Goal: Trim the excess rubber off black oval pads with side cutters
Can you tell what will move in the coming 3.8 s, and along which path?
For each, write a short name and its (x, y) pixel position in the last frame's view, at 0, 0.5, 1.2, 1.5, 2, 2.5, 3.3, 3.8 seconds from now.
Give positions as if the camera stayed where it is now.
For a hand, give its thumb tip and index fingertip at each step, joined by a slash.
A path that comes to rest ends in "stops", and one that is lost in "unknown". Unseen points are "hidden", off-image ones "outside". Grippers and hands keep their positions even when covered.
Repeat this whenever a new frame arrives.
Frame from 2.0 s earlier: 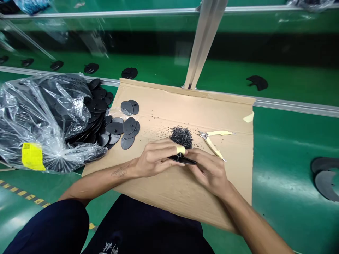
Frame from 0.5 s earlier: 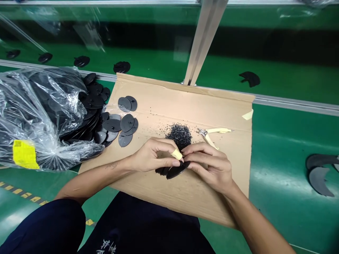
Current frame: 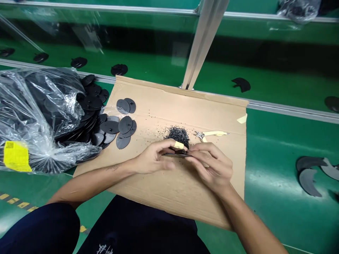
yellow-handled side cutters: (208, 135) (202, 138) (195, 151) (195, 152) (195, 151) (196, 157) (198, 153) (195, 155)
black oval pad with rubber trim: (177, 155) (171, 145) (172, 145) (173, 147) (173, 150) (176, 150) (179, 151) (181, 154)
left hand: (177, 163)/(186, 152) (175, 146)/(175, 140) (176, 150)/(178, 143) (177, 151)/(178, 144) (178, 151)/(184, 144) (177, 153)/(177, 145) (173, 152)/(182, 145) (175, 154)/(183, 148)
right hand: (186, 156)/(185, 155) (203, 140)/(202, 132) (190, 153)/(188, 141) (191, 154)/(188, 143) (191, 149)/(190, 141) (191, 152)/(189, 148) (196, 150)/(190, 143) (200, 147)/(192, 147)

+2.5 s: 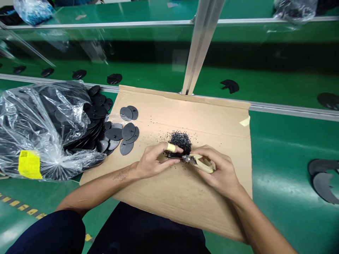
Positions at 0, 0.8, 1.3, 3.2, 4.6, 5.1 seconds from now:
yellow-handled side cutters: (198, 162) (200, 158) (197, 160) (214, 138) hidden (214, 143)
black oval pad with rubber trim: (176, 155) (180, 157) (182, 159) hidden (137, 78) (137, 78)
curved black rubber piece: (230, 85) (230, 85) (230, 85) (230, 85) hidden (222, 176)
right hand: (192, 157)/(190, 153) (198, 154)/(192, 148) (202, 152)/(193, 151) (214, 140)/(212, 133) unknown

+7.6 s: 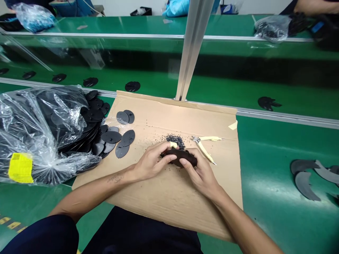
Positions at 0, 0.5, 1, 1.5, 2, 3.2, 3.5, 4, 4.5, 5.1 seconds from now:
yellow-handled side cutters: (204, 144) (204, 144) (204, 144) (204, 144) (204, 144) (201, 146) (189, 160) (187, 161) (190, 156) (180, 173)
black oval pad: (180, 157) (179, 157) (177, 165) (179, 165) (178, 166) (166, 152) (169, 155) (169, 157) (172, 153) (173, 159)
left hand: (176, 153)/(176, 149) (176, 156)/(175, 151) (179, 169)/(184, 155) (175, 166)/(180, 157) (175, 167)/(180, 160) (170, 154)/(173, 146) (171, 157)/(173, 148) (172, 160)/(174, 152) (173, 155)/(175, 149) (168, 155)/(175, 153)
right hand: (183, 156)/(179, 153) (181, 156)/(180, 156) (181, 163)/(176, 164) (180, 163)/(174, 164) (180, 164)/(173, 164) (197, 147)/(192, 139) (183, 161)/(179, 149) (183, 160)/(180, 153) (186, 155)/(184, 147) (181, 164)/(175, 162)

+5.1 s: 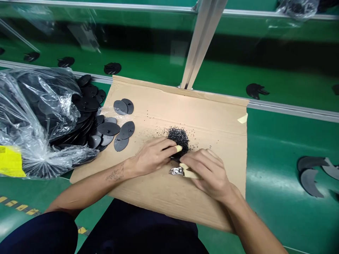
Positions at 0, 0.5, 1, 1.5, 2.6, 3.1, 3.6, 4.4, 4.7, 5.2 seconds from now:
yellow-handled side cutters: (184, 171) (196, 156) (194, 157) (195, 152) (214, 137) (207, 141) (206, 143) hidden hidden (217, 142)
black oval pad: (177, 156) (179, 155) (179, 157) (179, 154) (171, 66) (153, 75) stops
black oval pad: (120, 107) (120, 107) (120, 107) (120, 107) (120, 107) (120, 107) (120, 107) (120, 107) (122, 108) (192, 152)
curved black rubber piece: (256, 90) (256, 90) (256, 90) (256, 90) (256, 90) (256, 90) (264, 93) (241, 168) (215, 160) (220, 168)
left hand: (171, 151)/(179, 149) (171, 153)/(181, 147) (172, 154)/(182, 149) (170, 153)/(181, 150) (166, 62)/(169, 62) (196, 105)/(188, 107) (251, 96)/(251, 94) (136, 103)/(136, 104) (127, 102)/(132, 103) (182, 136)/(180, 135)
right hand: (186, 162)/(180, 160) (195, 152)/(189, 144) (199, 150)/(190, 147) (198, 148)/(191, 145) (210, 136)/(209, 130) (198, 145)/(204, 136) (197, 144)/(203, 138) (213, 139)/(205, 139) (205, 138)/(202, 133) (202, 147)/(198, 138)

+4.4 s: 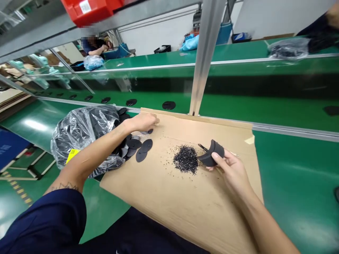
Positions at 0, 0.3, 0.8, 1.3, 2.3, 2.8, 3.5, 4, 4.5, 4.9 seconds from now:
black oval pad: (145, 131) (146, 129) (192, 155) (198, 161) (192, 161) (192, 164) (190, 164) (194, 174) (194, 174) (190, 168)
curved black rubber piece: (211, 154) (208, 155) (205, 158) (204, 169) (195, 169) (194, 172) hidden hidden hidden hidden
left hand: (155, 126)/(155, 126) (148, 125)/(151, 126) (188, 149)/(187, 149) (188, 154)/(188, 156) (191, 158)/(193, 152) (191, 160)/(193, 152) (194, 168)/(198, 162) (192, 172)/(200, 167) (191, 173)/(198, 167) (192, 170)/(196, 165)
right hand: (211, 151)/(209, 154) (206, 151)/(207, 149) (204, 158)/(203, 153) (198, 160)/(201, 162) (192, 164)/(197, 166) (194, 161)/(197, 168) (196, 167)/(191, 167) (194, 174)/(192, 175) (193, 174)/(192, 176) (194, 169)/(189, 169)

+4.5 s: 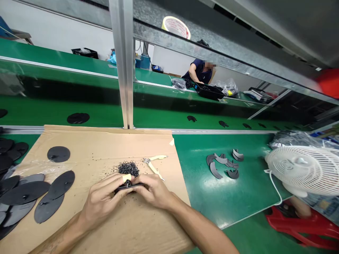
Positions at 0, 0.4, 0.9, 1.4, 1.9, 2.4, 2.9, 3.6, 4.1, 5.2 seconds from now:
yellow-handled side cutters: (153, 164) (153, 164) (139, 157) (140, 167) (138, 173) (140, 169) (140, 172) (141, 172) (139, 174) (147, 156)
black oval pad: (130, 187) (127, 182) (114, 174) (116, 174) (119, 178) (118, 175) (122, 175) (122, 176) (124, 178) (99, 130)
left hand: (127, 187)/(133, 178) (128, 183)/(131, 177) (122, 173)/(124, 166) (123, 173)/(124, 166) (126, 178)/(127, 172) (126, 175)/(128, 165) (124, 171)/(121, 166) (121, 176)/(127, 170) (126, 178)/(128, 172) (82, 123)/(96, 123)
right hand: (130, 186)/(130, 188) (131, 181)/(126, 182) (132, 174)/(133, 161) (138, 167)/(133, 161) (135, 175)/(130, 167) (137, 170)/(134, 164) (132, 173)/(132, 167) (139, 171)/(132, 165) (141, 168)/(135, 167) (147, 156)/(146, 152)

